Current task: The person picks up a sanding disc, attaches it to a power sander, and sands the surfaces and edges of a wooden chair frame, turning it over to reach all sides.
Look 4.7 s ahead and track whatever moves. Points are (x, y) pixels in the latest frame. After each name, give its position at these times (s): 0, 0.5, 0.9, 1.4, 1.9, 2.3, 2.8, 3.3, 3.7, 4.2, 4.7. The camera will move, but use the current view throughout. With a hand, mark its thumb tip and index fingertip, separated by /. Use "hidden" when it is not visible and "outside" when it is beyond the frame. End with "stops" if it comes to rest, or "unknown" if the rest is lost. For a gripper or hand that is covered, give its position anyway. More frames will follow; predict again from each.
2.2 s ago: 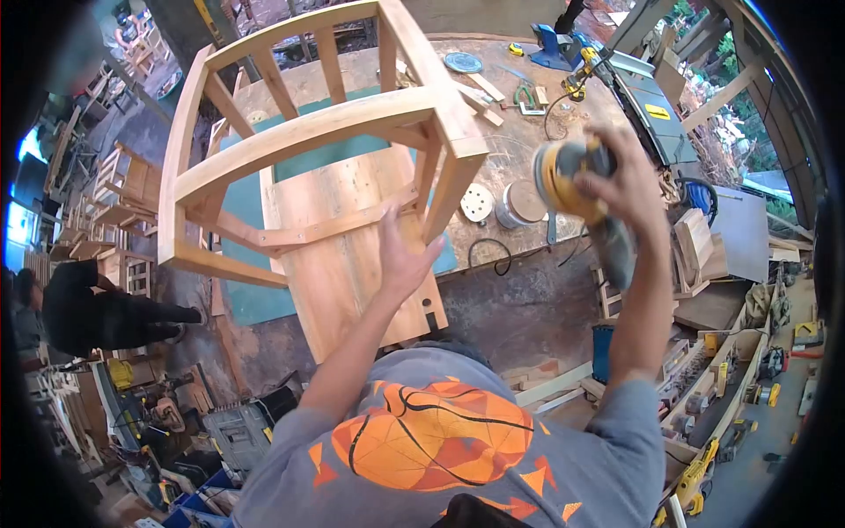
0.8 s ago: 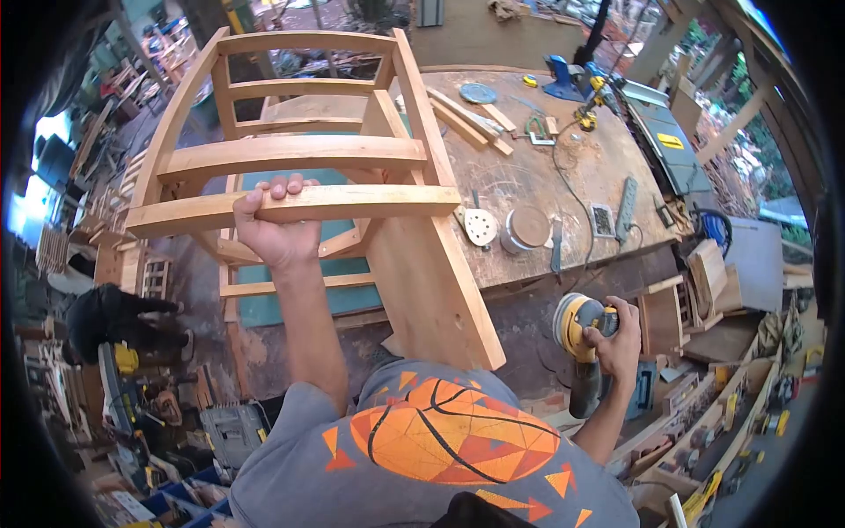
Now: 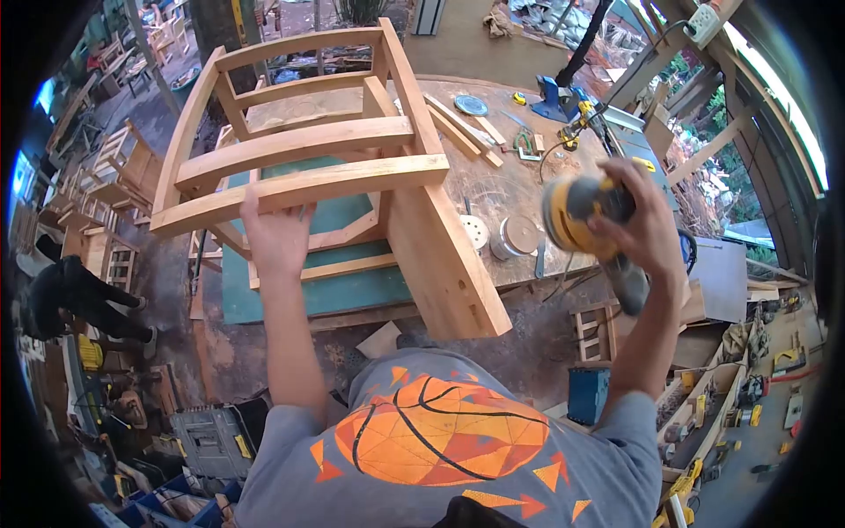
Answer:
wooden chair frame: (323, 178) (307, 194) stops
yellow and black power sander: (591, 224) (464, 139) (461, 124) (465, 121) (467, 114) (465, 114) (462, 142) (313, 173) (197, 203) (154, 193) (152, 188)
left hand: (247, 192)/(269, 182) (311, 152)/(302, 108) (491, 36)/(476, 43) (492, 27)/(475, 30) (493, 22)/(481, 28) (488, 20)/(474, 26) (483, 29)/(464, 39) (272, 44)/(281, 53) (120, 117)/(154, 110) (86, 125)/(111, 120) (84, 122)/(110, 118)
right hand: (599, 225)/(605, 169) (439, 124)/(403, 69) (426, 104)/(427, 87) (428, 94)/(423, 77) (434, 90)/(425, 75) (438, 94)/(426, 78) (418, 114)/(412, 95) (265, 151)/(265, 133) (162, 201)/(157, 170) (128, 198)/(121, 176) (122, 189)/(118, 172)

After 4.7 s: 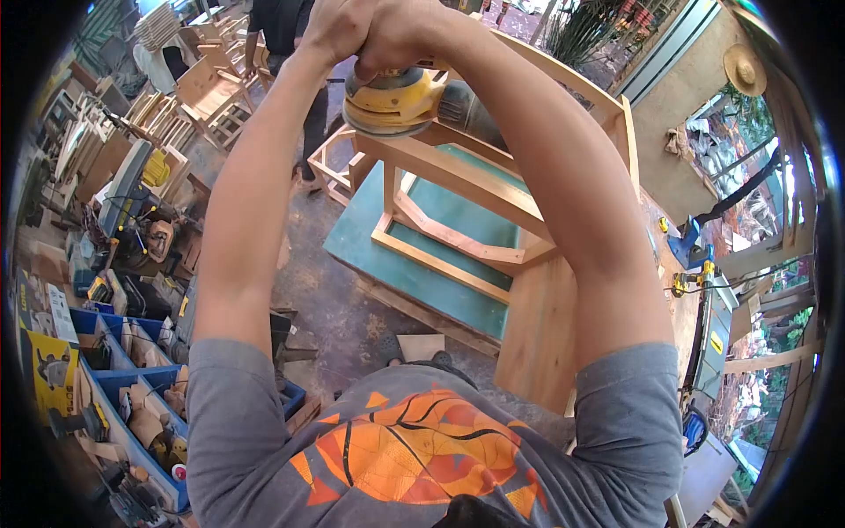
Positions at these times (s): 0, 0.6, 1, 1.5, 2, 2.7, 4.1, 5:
yellow and black power sander: (405, 102) (390, 91) (398, 85) (410, 84) (406, 92) (376, 86) (408, 85) (408, 90)
right hand: (368, 74)/(366, 52) (353, 70)/(357, 42) (359, 74)/(358, 44) (374, 72)/(372, 41) (368, 69)/(363, 41) (338, 72)/(333, 48) (370, 63)/(366, 38) (364, 65)/(353, 39)

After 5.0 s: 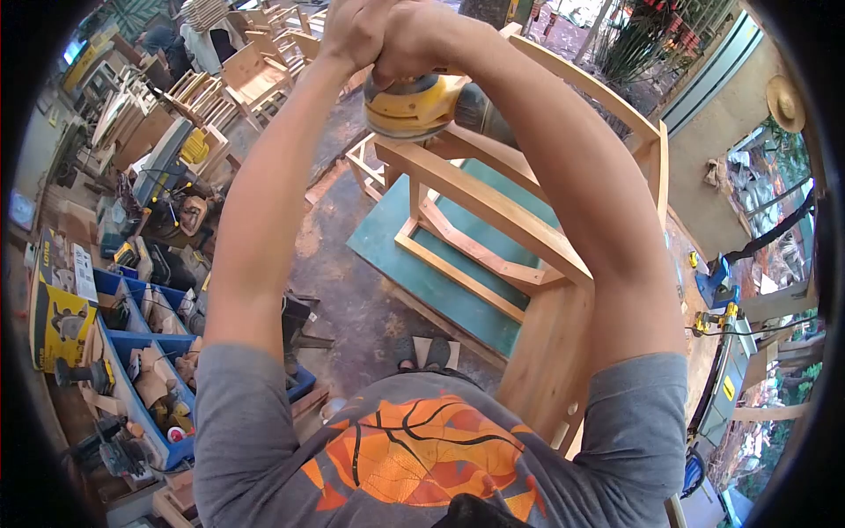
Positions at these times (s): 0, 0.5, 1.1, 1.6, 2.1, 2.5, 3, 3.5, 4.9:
wooden chair frame: (508, 215) (508, 215) (508, 215) (508, 215) (508, 215) (508, 215) (547, 214) (550, 187) (551, 182)
yellow and black power sander: (424, 104) (404, 105) (474, 159) (608, 279) (674, 344) (684, 251) (685, 181) (679, 150) (681, 148)
left hand: outside/(416, 1) outside/(391, 6) (457, 7)/(472, 35) (671, 169)/(652, 162) (753, 296)/(735, 269) (651, 255)/(646, 213) (592, 264)/(586, 234) (547, 204)/(542, 182) (537, 192)/(524, 191)
right hand: (382, 76)/(374, 48) (363, 87)/(353, 57) (423, 128)/(409, 96) (581, 239)/(575, 210) (674, 307)/(681, 276) (687, 217)/(695, 168) (696, 161)/(697, 160) (686, 126)/(687, 124) (679, 119)/(683, 96)

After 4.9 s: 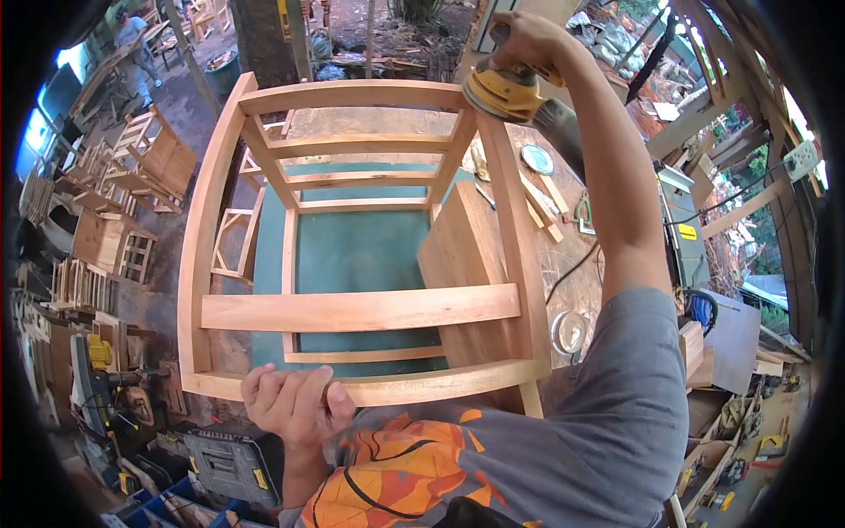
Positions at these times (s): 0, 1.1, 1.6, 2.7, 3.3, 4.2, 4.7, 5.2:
wooden chair frame: (370, 257) (319, 264) (306, 261) (326, 280) (328, 289) (332, 294) stops
yellow and black power sander: (514, 95) (278, 80) (243, 77) (184, 185) (164, 340) (160, 375) (152, 362) (154, 373)
left hand: (331, 382)/(322, 373) (325, 386)/(316, 380) (324, 381)/(310, 381) (321, 387)/(310, 393) (325, 393)/(314, 396) (328, 401)/(319, 400) (154, 422)/(109, 425) (156, 380)/(124, 355)
right hand: (495, 61)/(488, 24) (247, 60)/(231, 28) (215, 64)/(202, 36) (150, 185)/(117, 150) (132, 348)/(87, 322) (127, 377)/(86, 360) (126, 374)/(82, 358) (127, 393)/(89, 393)

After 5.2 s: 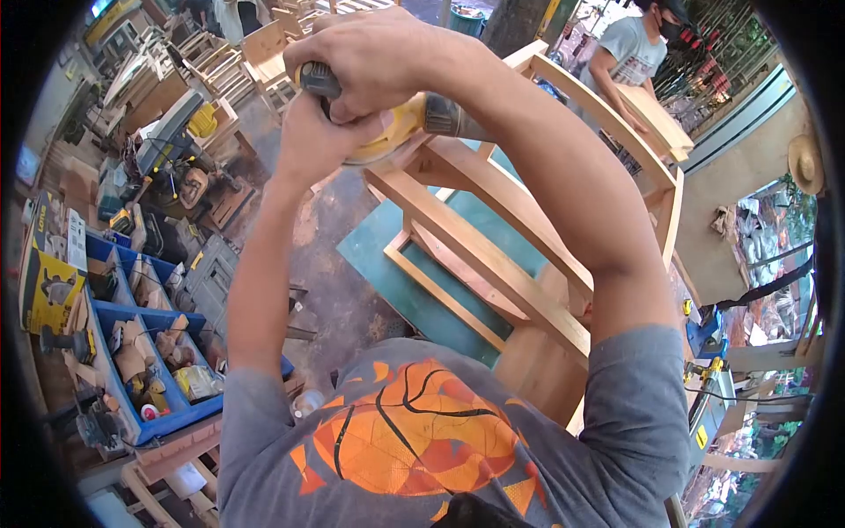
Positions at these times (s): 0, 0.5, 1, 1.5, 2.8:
yellow and black power sander: (389, 121) (363, 123) (384, 121) (364, 113) (386, 125)
left hand: (385, 126)/(362, 90) (361, 117)/(335, 86) (375, 118)/(350, 87) (358, 108)/(328, 76) (375, 120)/(355, 103)
right hand: (348, 105)/(301, 68) (333, 114)/(281, 91) (351, 105)/(296, 77) (333, 97)/(275, 75) (349, 113)/(287, 85)

